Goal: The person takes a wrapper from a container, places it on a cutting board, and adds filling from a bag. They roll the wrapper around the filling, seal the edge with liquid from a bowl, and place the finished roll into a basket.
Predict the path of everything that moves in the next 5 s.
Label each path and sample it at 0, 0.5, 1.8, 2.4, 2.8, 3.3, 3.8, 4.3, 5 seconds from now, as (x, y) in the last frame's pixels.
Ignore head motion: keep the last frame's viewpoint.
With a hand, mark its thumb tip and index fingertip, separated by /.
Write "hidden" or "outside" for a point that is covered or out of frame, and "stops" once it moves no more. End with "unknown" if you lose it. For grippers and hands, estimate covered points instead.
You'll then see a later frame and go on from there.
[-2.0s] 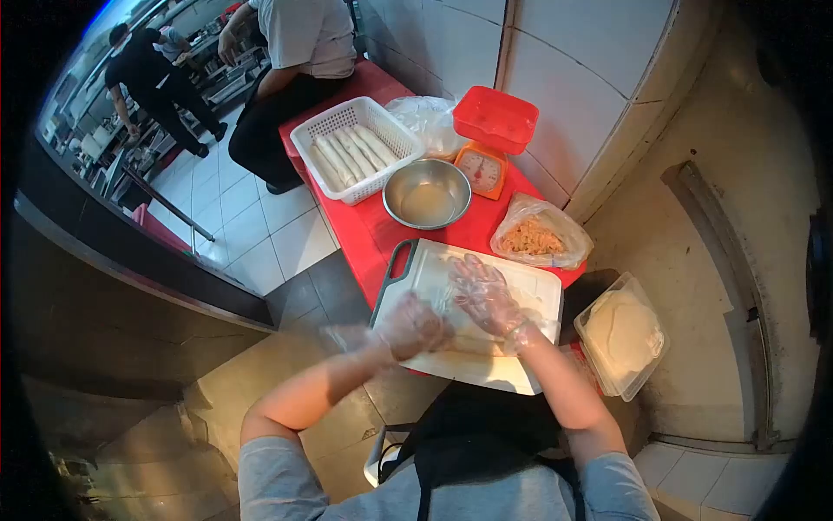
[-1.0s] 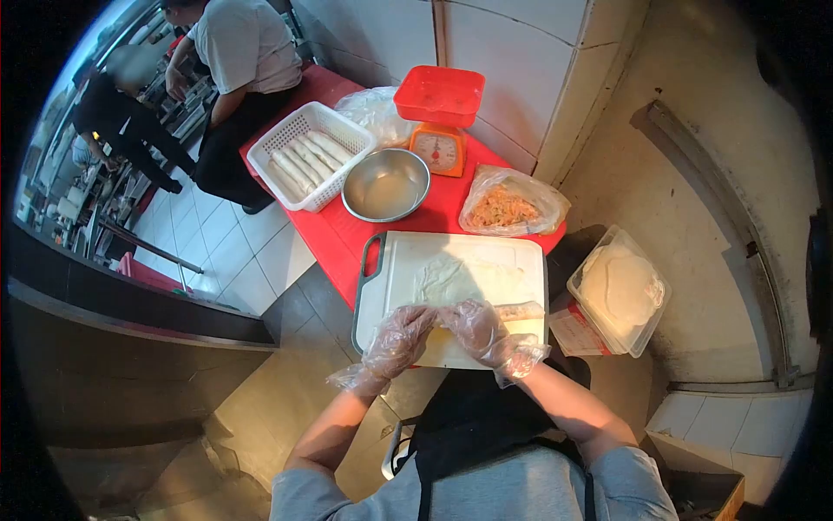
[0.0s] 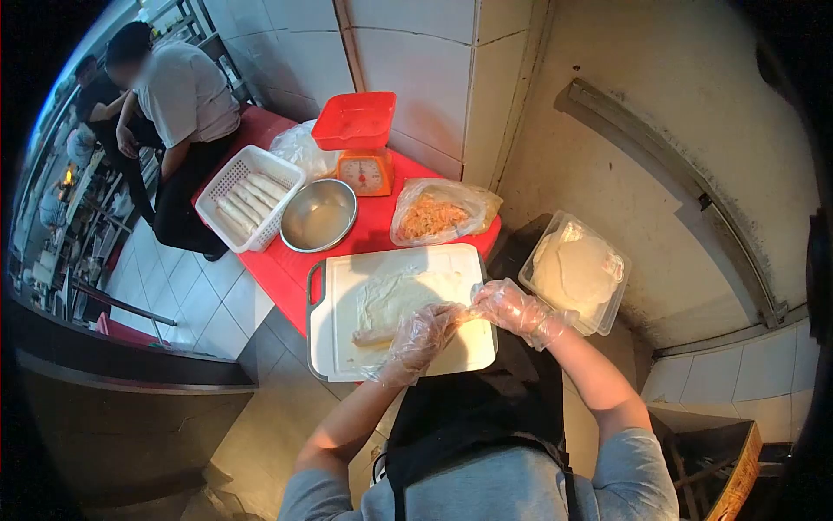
left hand: (458, 322)/(461, 315) (459, 328)/(462, 315) (463, 325)/(464, 313) (458, 327)/(449, 291) (460, 337)/(462, 295) (457, 336)/(462, 307) (455, 335)/(460, 307) (431, 352)/(429, 323) (412, 332)/(416, 312)
right hand: (480, 314)/(480, 309) (474, 310)/(477, 303) (473, 306)/(480, 302) (464, 326)/(453, 315) (490, 284)/(469, 279) (472, 318)/(460, 302) (467, 277)/(455, 276) (466, 312)/(461, 301) (456, 327)/(450, 320)

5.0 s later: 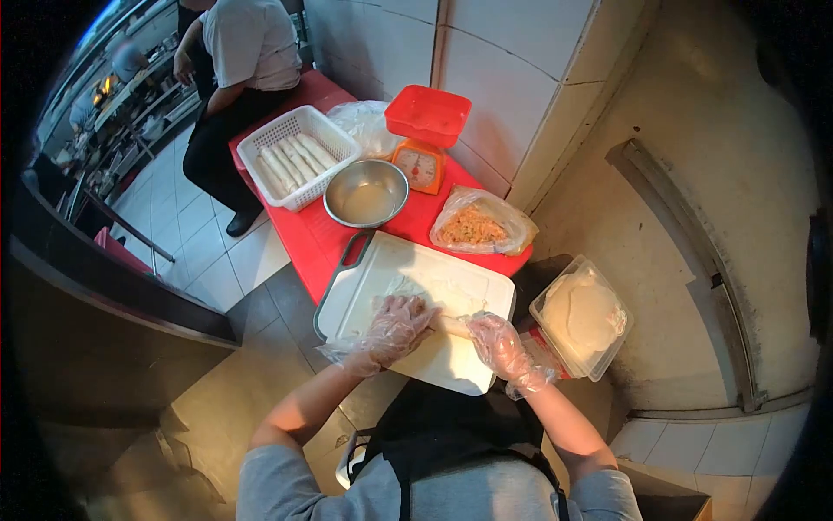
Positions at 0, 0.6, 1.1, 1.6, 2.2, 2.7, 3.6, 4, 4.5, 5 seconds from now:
spring roll: (440, 322) (424, 319) (405, 313) (420, 316) (423, 317) (437, 322) (430, 300) (433, 302) (434, 293) (438, 280)
left hand: (430, 331)/(440, 313) (386, 319)/(392, 303) (371, 310)/(376, 294) (372, 310)/(377, 295) (372, 312)/(376, 299) (389, 331)/(399, 307) (422, 312)/(435, 291) (421, 318)/(434, 296) (429, 318)/(439, 284) (430, 298)/(440, 272)
right hand: (474, 337)/(469, 329) (405, 275)/(397, 243) (351, 211)/(353, 202) (452, 315)/(445, 275) (467, 296)/(454, 273) (491, 332)/(485, 300) (447, 313)/(446, 301) (448, 313)/(446, 307) (446, 301)/(446, 295) (449, 290)/(450, 286)

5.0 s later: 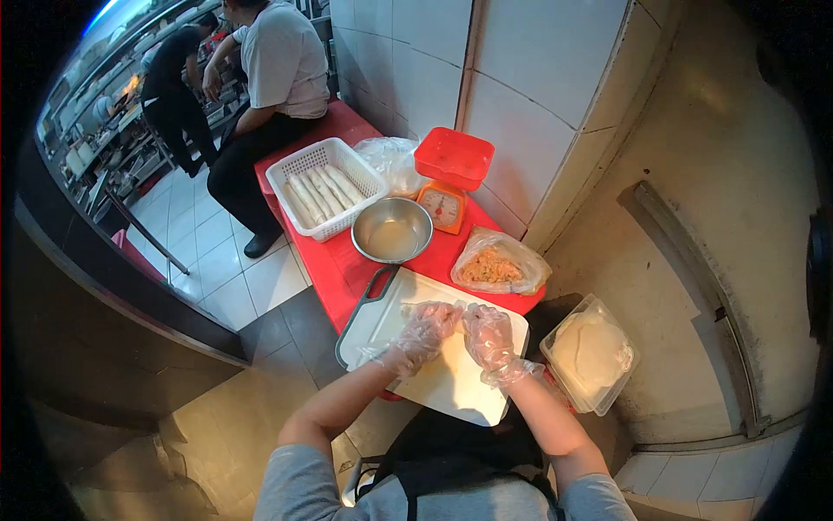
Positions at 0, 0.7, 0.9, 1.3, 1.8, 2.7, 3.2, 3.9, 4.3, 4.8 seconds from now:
left hand: (448, 333)/(459, 309) (425, 320)/(439, 286) (424, 314)/(439, 288) (424, 315)/(440, 288) (427, 314)/(442, 286) (424, 321)/(434, 302) (422, 314)/(431, 299) (495, 329)/(505, 307) (502, 327)/(508, 312) (464, 328)/(467, 314)
right hand: (467, 326)/(468, 323) (483, 338)/(489, 304) (474, 341)/(460, 316) (486, 369)/(469, 349) (451, 378)/(442, 337) (480, 349)/(464, 322) (449, 316)/(439, 287) (515, 325)/(516, 317) (517, 326)/(516, 320) (533, 327)/(534, 317)

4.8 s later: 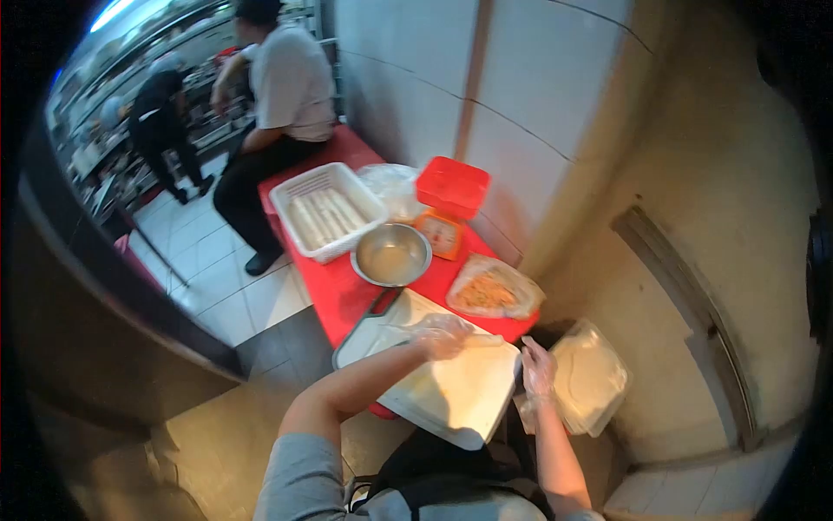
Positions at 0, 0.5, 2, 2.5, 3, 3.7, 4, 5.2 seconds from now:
spring roll: (449, 339) (352, 261) hidden hidden hidden hidden hidden hidden
white cutting board: (431, 367) (429, 368) (433, 348) stops
clear plastic container lid: (586, 376) (586, 376) (574, 365) (621, 419) (600, 428) (602, 425) (602, 425) (590, 371)
round white wrapper: hidden hidden hidden (570, 360) (572, 361) (572, 361) (569, 362) (511, 310)
left hand: (459, 351)/(462, 337) (352, 240)/(363, 241) (531, 335)/(536, 330) (546, 375)/(550, 373) (551, 383)/(566, 375) (553, 395)/(560, 386) (549, 392)/(552, 385) (441, 309)/(440, 298)
right hand: (526, 351)/(527, 341) (526, 370)/(524, 362) (588, 411)/(592, 420) (612, 479)/(606, 477) (593, 488)/(589, 487) (593, 485)/(589, 484) (592, 486)/(587, 485) (603, 433)/(604, 432)

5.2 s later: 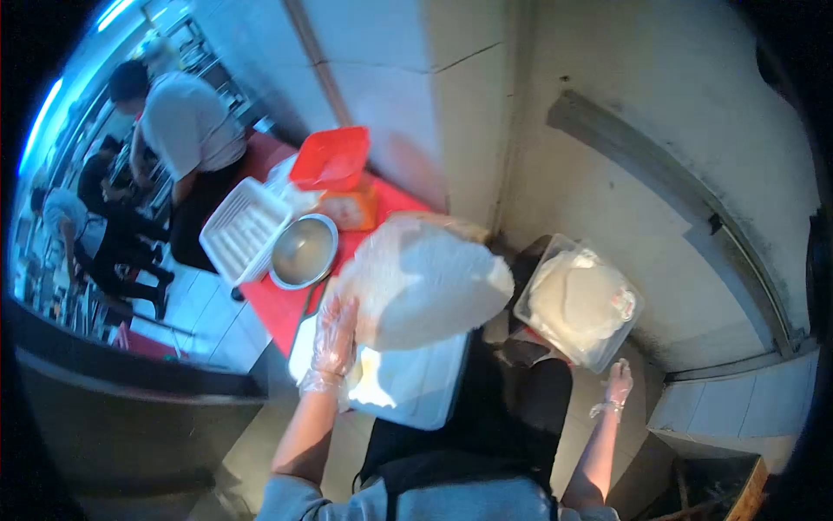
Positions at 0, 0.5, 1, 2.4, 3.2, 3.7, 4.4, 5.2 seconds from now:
round white wrapper: (419, 283) (383, 353) stops
portion of orange filling: hidden hidden hidden (406, 262) (414, 242) (419, 231) stops
left hand: (352, 301)/(355, 285) (308, 340)/(300, 327) (319, 380)/(306, 360) (398, 239)/(397, 238) (420, 253)/(407, 223) (417, 245)/(407, 211) (411, 234)/(415, 220) (414, 242)/(419, 233)
right hand: (617, 363)/(620, 360) (473, 354)/(474, 350) (455, 295)/(460, 298) (404, 269)/(402, 254) (417, 241)/(403, 224) (419, 251)/(413, 223) (424, 228)/(429, 216) (434, 231)/(433, 212)

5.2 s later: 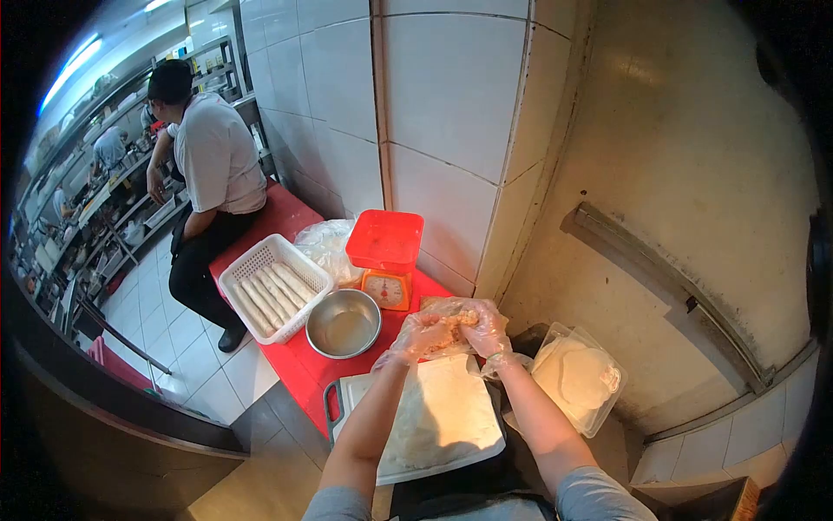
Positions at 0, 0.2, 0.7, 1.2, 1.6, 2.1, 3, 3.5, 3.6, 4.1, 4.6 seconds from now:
portion of orange filling: (456, 323) (456, 332) (443, 339) (389, 236) (396, 241) (397, 239) (425, 343) (435, 422) (433, 424) (425, 435) (415, 432)
left hand: (449, 327)/(452, 320) (454, 320)/(461, 316) (431, 308)/(451, 312) (403, 232)/(393, 224) (409, 227)/(399, 208) (404, 221)/(396, 197) (443, 365)/(438, 352) (444, 427)/(442, 408) (441, 433)/(439, 411) (421, 443)/(420, 431) (412, 446)/(409, 428)
right hand: (467, 319)/(468, 304) (482, 314)/(481, 303) (465, 341)/(458, 307) (603, 407)/(607, 392) (612, 412)/(618, 401) (595, 410)/(594, 397) (486, 396)/(485, 365) (448, 429)/(438, 413) (447, 426)/(435, 414) (432, 441)/(432, 430) (432, 437)/(421, 426)

